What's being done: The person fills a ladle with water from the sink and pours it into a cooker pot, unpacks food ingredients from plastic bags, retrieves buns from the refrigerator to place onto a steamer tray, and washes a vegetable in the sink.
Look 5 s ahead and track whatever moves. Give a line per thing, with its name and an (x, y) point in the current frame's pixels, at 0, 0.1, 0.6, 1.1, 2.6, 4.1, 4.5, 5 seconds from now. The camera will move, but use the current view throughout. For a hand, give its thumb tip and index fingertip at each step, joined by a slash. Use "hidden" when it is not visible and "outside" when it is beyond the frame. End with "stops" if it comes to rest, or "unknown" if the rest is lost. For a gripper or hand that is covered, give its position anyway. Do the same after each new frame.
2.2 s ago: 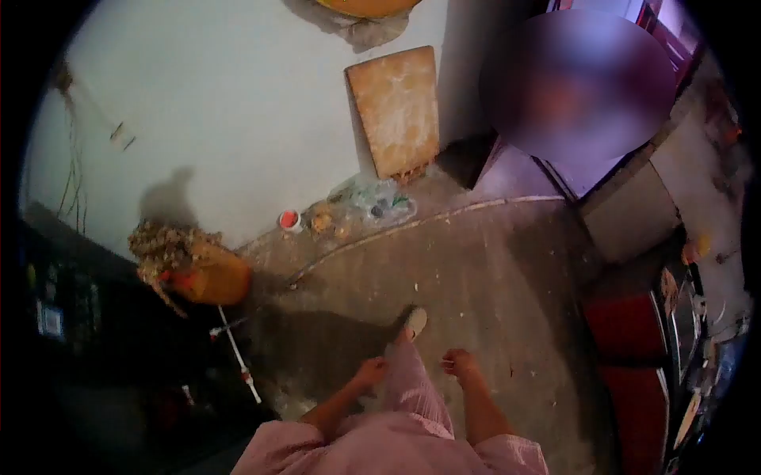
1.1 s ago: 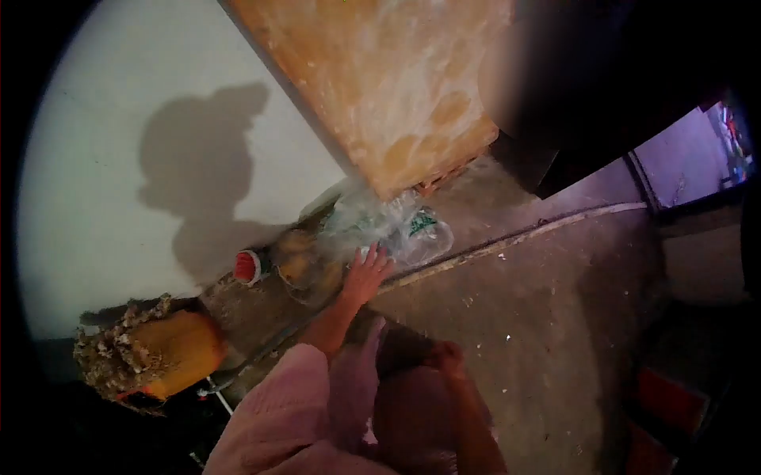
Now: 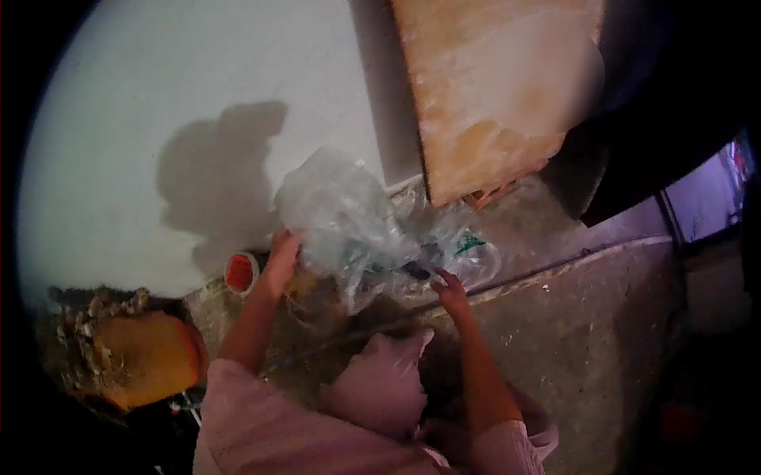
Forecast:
clear plastic bag: (339, 211) (336, 210) (401, 232) (382, 232) stops
left hand: (306, 235)/(306, 229) (298, 228)/(288, 209) (408, 282)/(412, 266) (430, 286)/(447, 270) outside unknown
right hand: (435, 285)/(438, 270) (431, 281)/(433, 268) (435, 290)/(441, 280) (470, 313)/(467, 309) outside unknown

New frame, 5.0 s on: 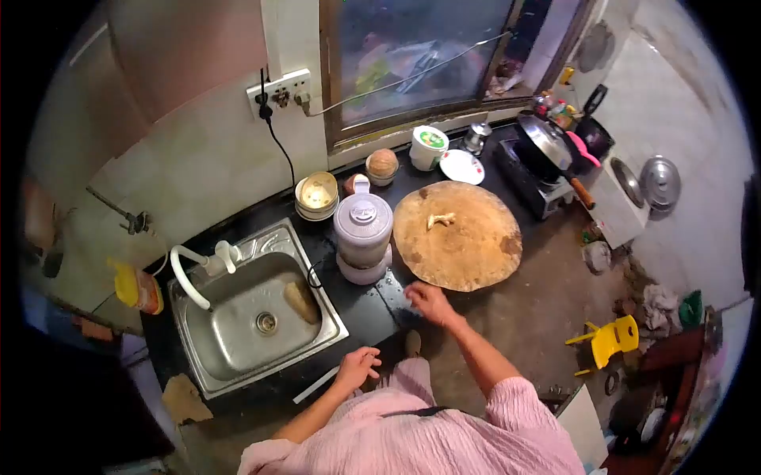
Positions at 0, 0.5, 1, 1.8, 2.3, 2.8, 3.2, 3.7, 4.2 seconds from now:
cut piece of pumpkin: (382, 163) (382, 163) (376, 170) (408, 161) (354, 329) (243, 326) (246, 315) (258, 302) (257, 307)
left hand: (371, 356)/(377, 352) (430, 282)/(418, 283) (432, 282)/(418, 284) (429, 286)/(420, 291) (311, 322)/(344, 308) (217, 328)/(216, 319) (221, 317)/(229, 308) (222, 311)/(218, 313) (218, 307)/(216, 308)
right hand: (409, 295)/(406, 292) (446, 199)/(444, 192) (391, 175)/(396, 150) (435, 141)/(414, 133) (363, 332)/(335, 296) (238, 274)/(236, 265) (217, 312)/(217, 301) (233, 284)/(230, 292) (238, 292)/(240, 299)

